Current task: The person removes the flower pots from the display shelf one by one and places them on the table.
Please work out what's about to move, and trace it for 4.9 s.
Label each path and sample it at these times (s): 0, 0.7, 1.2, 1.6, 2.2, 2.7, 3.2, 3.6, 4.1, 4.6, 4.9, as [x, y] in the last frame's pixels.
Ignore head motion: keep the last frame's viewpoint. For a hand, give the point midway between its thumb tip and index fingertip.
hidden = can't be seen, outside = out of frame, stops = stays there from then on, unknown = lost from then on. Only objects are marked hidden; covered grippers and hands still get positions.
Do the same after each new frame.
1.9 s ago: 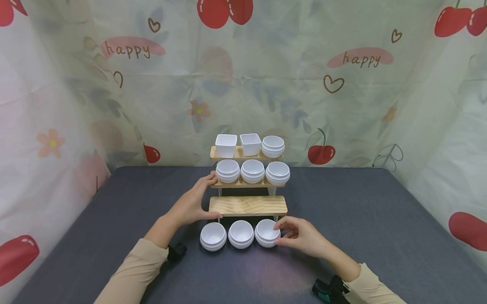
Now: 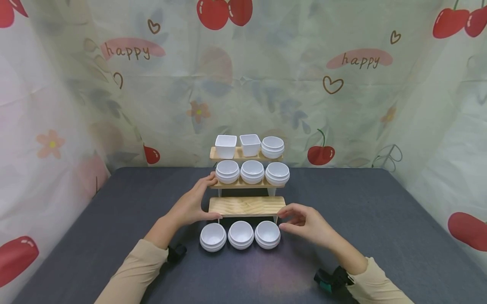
right hand: [278, 218] [287, 189] [285, 179] [283, 177] [280, 175] [280, 175] [280, 175] [280, 176] [282, 178] [285, 181] [287, 183]

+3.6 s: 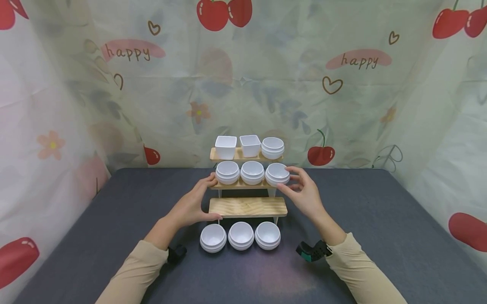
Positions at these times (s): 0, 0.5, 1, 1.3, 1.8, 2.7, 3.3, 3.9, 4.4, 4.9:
round white flower pot: [277, 175] [279, 177] [282, 180] [284, 181] [288, 184] [294, 190] [297, 194] [298, 199] [299, 204] [300, 209]
right hand: [280, 176] [282, 178] [285, 181] [288, 184] [292, 186] [298, 192] [301, 196] [302, 200] [304, 205] [306, 210]

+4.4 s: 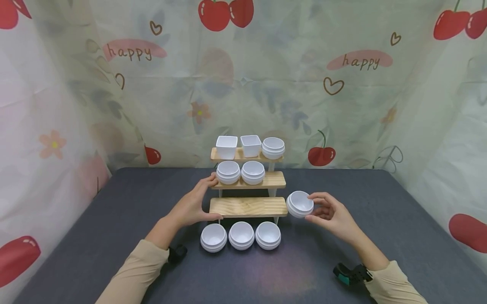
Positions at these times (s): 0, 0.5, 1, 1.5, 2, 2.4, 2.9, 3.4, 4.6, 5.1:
round white flower pot: [300, 204] [300, 209] [301, 214] [301, 218] [300, 221] [299, 225] [298, 229] [297, 231] [295, 234] [295, 236]
right hand: [305, 205] [306, 210] [306, 214] [306, 217] [305, 221] [304, 224] [304, 228] [303, 230] [301, 233] [301, 234]

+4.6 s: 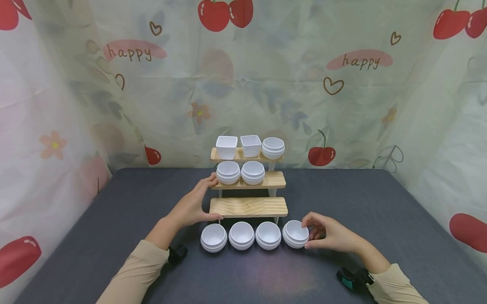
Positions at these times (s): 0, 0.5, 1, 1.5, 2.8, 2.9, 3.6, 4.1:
right hand: [301, 233] [301, 234] [301, 235] [300, 234] [297, 215] [296, 212] [281, 190] [269, 179]

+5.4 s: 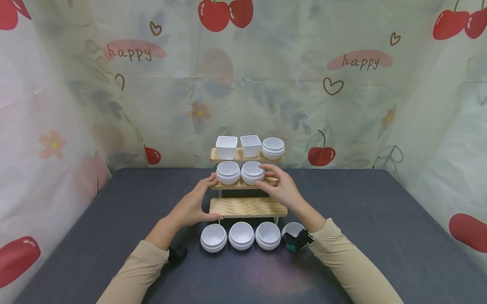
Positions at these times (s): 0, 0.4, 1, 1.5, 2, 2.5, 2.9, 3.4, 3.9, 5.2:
round white flower pot: [253, 173] [253, 173] [253, 174] [256, 173] [258, 174] [262, 176] [265, 178] [268, 179] [271, 183] [278, 191]
right hand: [257, 174] [256, 174] [258, 174] [260, 174] [262, 175] [265, 178] [268, 180] [272, 181] [275, 184] [283, 192]

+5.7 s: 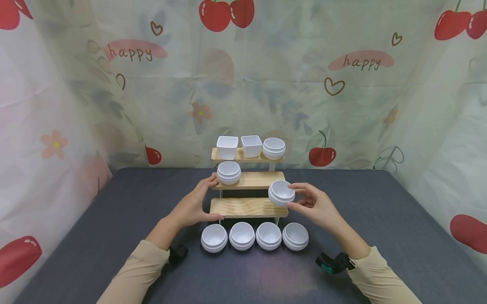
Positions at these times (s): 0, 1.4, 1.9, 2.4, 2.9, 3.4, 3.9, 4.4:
round white flower pot: [282, 193] [297, 201] [304, 205] [310, 207] [314, 211] [318, 217] [320, 222] [320, 227]
right hand: [286, 194] [302, 202] [310, 205] [317, 207] [321, 210] [324, 215] [326, 220] [326, 226]

